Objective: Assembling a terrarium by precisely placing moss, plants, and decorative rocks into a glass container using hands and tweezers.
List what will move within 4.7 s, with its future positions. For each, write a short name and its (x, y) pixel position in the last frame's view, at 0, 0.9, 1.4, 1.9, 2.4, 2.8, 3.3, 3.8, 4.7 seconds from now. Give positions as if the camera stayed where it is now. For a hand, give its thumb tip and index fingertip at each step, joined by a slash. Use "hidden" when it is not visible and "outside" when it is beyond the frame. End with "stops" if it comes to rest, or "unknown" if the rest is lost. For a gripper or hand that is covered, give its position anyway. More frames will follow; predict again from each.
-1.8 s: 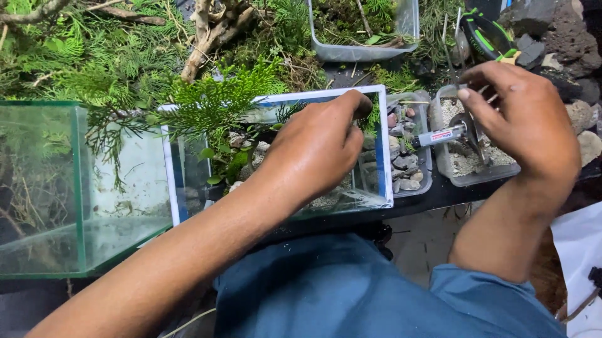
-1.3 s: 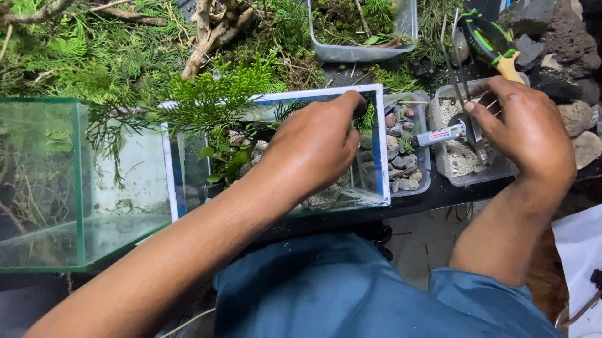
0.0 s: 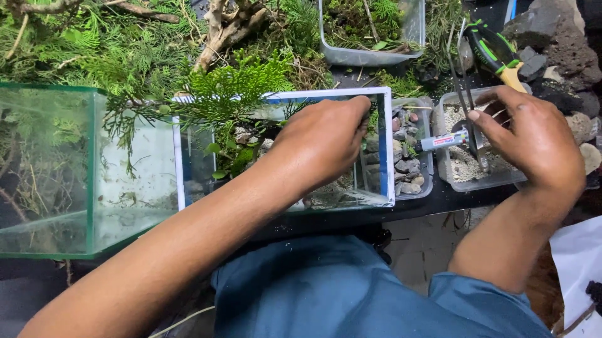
left hand: (356, 129)/(355, 135) (351, 123)/(361, 133) (362, 123)/(359, 136) (347, 126)/(356, 132) (372, 124)/(369, 134) (372, 123)/(369, 136) (372, 120)/(363, 131) (376, 119)/(369, 133) (316, 190)/(338, 151)
right hand: (472, 114)/(484, 104) (474, 115)/(485, 106) (479, 116)/(493, 106) (477, 115)/(488, 108) (472, 118)/(485, 109) (470, 121)/(485, 114) (471, 120)/(484, 112) (471, 121)/(482, 112) (474, 126)/(493, 118)

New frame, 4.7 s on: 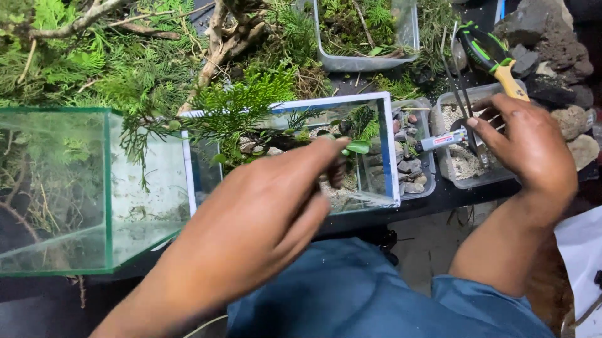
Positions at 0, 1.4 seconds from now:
long metal tweezers: (463, 101) (488, 48)
left hand: (322, 194)/(341, 156) (249, 251)/(253, 244)
right hand: (471, 124)/(489, 115) (485, 87)/(496, 57)

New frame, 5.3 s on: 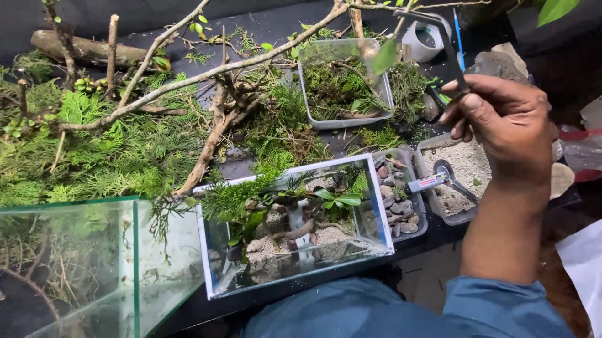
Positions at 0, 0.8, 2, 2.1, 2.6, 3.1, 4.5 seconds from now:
long metal tweezers: (453, 64) (411, 67) (435, 70) (428, 70) (411, 82) (394, 88) (440, 144)
small single-leaf cutting: (384, 56) (338, 71) (355, 51) (348, 56) (320, 68) (301, 64) hidden
left hand: outside/(197, 318) (329, 97)/(319, 99) (228, 77)/(218, 87) (232, 67)/(216, 90) (301, 86)/(292, 80) (291, 74)/(289, 83) (315, 136)/(311, 148)
right hand: (462, 94)/(448, 86) (431, 101)/(418, 87) (446, 102)/(434, 90) (442, 104)/(429, 92) (427, 113)/(419, 94) (417, 119)/(409, 97) (473, 165)/(467, 136)

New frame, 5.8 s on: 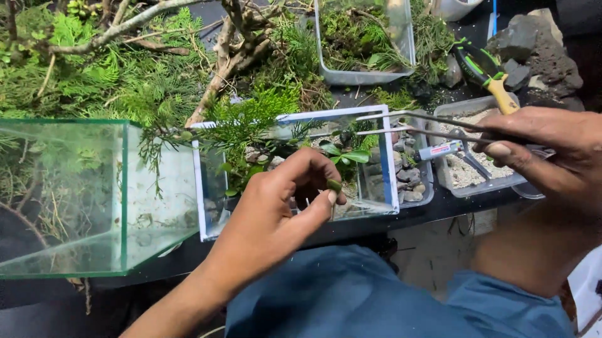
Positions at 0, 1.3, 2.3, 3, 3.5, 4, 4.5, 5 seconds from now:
long metal tweezers: (451, 129) (448, 165) (437, 181) (443, 162) (437, 152) (436, 164) (435, 166) (426, 172)
small single-leaf cutting: (334, 186) (349, 177) (352, 179) (347, 177) (341, 179) (341, 179) (341, 179) (337, 194)
left hand: (332, 196)/(336, 185) (321, 189)/(338, 166) (325, 195)/(330, 180) (319, 197)/(329, 180) (318, 196)/(315, 182) (317, 194)/(315, 180) (320, 195)/(318, 179) (329, 203)/(331, 180)
right hand: (493, 150)/(477, 124) (519, 170)/(491, 150) (498, 190)/(469, 161) (510, 170)/(481, 143) (497, 167)/(469, 142) (493, 173)/(461, 140) (493, 174)/(459, 141) (503, 198)/(463, 140)

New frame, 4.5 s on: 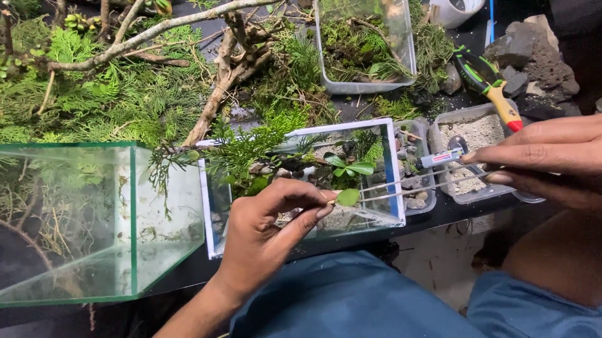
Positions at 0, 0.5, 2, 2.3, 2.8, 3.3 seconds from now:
long metal tweezers: (437, 178) (428, 183) (375, 191) (371, 193) (374, 193) (376, 192)
small single-leaf cutting: (347, 197) (342, 208) hidden hidden hidden hidden
left hand: (326, 213)/(325, 197) (335, 220)/(337, 197) (330, 223)/(324, 221) (331, 222)/(322, 228) (332, 222)/(319, 232) (341, 223)/(311, 238)
right hand: (495, 187)/(461, 155) (504, 209)/(464, 153) (427, 178)/(394, 169) (424, 182)/(391, 172) (418, 182)/(396, 175) (422, 185)/(392, 173)

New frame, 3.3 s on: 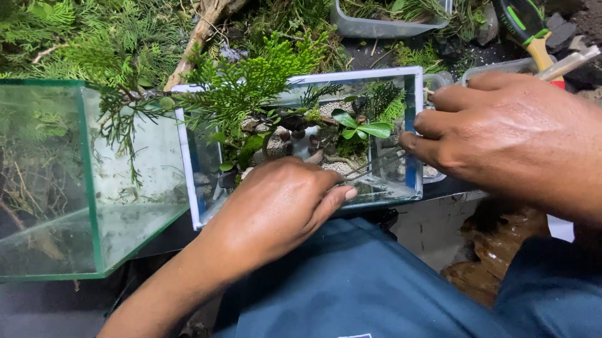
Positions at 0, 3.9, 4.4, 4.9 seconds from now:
long metal tweezers: (390, 157) hidden hidden (498, 99)
left hand: (350, 192)/(314, 207) (337, 160)/(337, 171) (344, 164)/(338, 170) (307, 175)/(317, 176)

